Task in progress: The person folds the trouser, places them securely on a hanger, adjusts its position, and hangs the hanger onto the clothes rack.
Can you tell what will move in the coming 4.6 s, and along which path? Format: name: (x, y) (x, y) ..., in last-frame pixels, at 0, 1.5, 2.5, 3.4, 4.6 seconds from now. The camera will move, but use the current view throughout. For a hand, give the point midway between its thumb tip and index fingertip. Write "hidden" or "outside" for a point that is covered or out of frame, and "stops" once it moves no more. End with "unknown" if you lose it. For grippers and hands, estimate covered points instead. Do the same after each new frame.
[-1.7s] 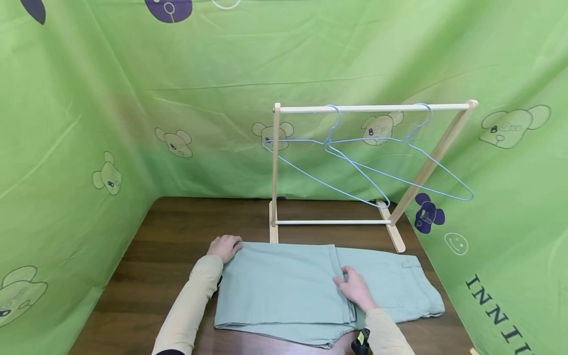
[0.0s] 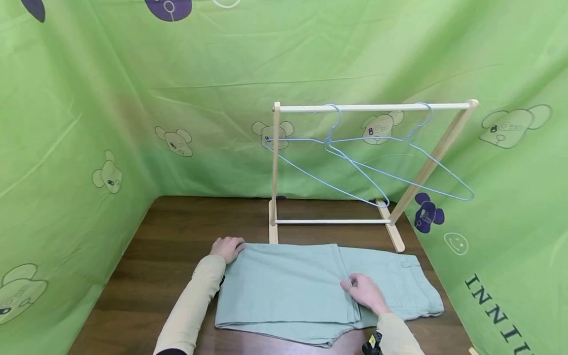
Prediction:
left hand: (260, 246) (265, 245) (269, 246) (272, 247) (250, 263)
right hand: (361, 285) (369, 273) (370, 263) (368, 248) (368, 267)

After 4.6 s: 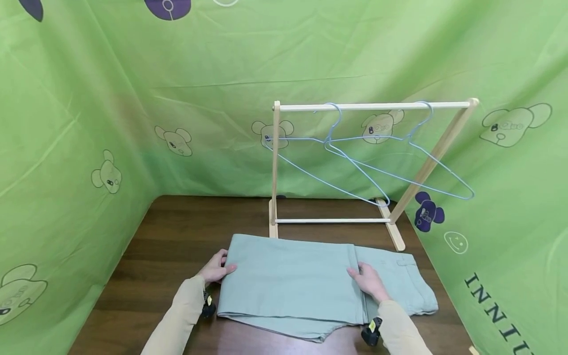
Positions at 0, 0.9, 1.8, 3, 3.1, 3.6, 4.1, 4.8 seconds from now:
pale green trousers: (318, 285) (303, 286) (304, 286) (309, 286) stops
left hand: (250, 262) (243, 245) (249, 243) (256, 240) (256, 239) (256, 241) (260, 239) (265, 244)
right hand: (368, 266) (354, 275) (354, 274) (366, 269) (367, 268) (374, 266) stops

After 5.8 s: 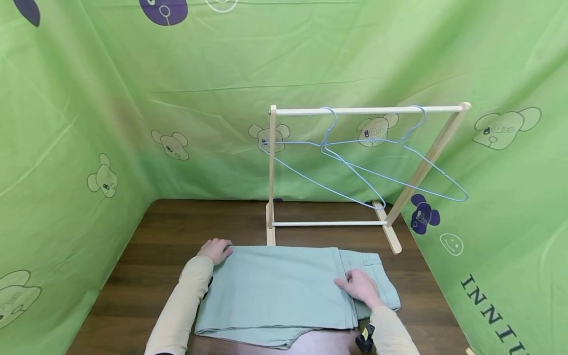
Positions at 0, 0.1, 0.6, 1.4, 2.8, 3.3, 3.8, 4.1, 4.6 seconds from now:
right hand: (357, 282) (359, 282) (361, 281) (367, 276) (367, 258) (363, 266) (364, 265) (367, 264) (376, 266)

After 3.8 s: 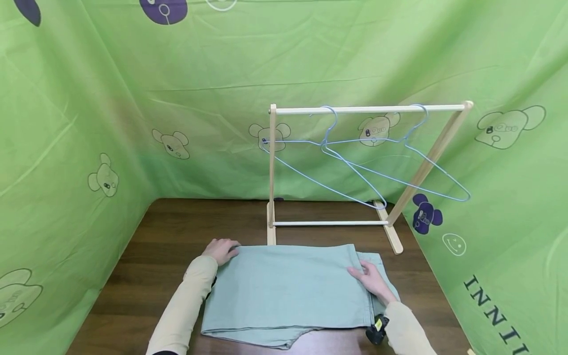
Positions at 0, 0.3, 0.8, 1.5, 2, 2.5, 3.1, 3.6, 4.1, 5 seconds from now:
pale green trousers: (296, 291) (298, 290) (301, 292) (301, 292) (301, 292) (305, 292) stops
left hand: (254, 249) (254, 250) (257, 249) (258, 249) (259, 248) (262, 250) (265, 250) (268, 246) stops
right hand: (365, 265) (368, 264) (377, 266) (383, 274) (386, 275) (393, 278) (388, 259) (398, 258) (394, 259) (399, 262)

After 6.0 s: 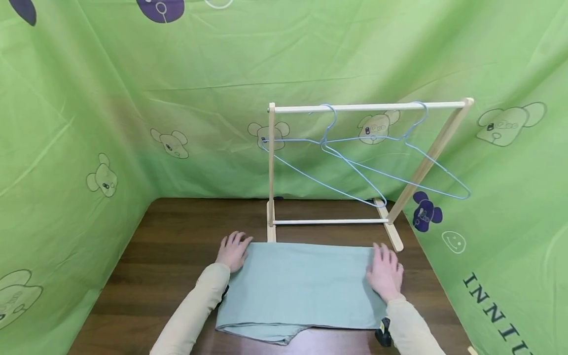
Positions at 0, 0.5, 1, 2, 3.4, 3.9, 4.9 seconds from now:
left hand: (267, 246) (267, 286) (259, 294) (242, 272) (246, 276) stops
right hand: (386, 255) (358, 272) (367, 281) unknown

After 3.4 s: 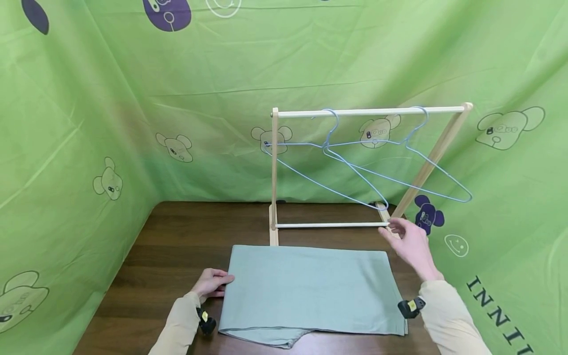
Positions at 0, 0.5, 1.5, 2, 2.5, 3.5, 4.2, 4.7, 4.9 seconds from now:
blue wire hanger: (325, 168) (325, 168) (324, 168) (333, 160) (345, 173) (336, 246) (318, 261) (307, 269) (303, 268)
right hand: (398, 224) (397, 202) (397, 199) (405, 197) (413, 217) (406, 282) (383, 299) (367, 310) (362, 313)

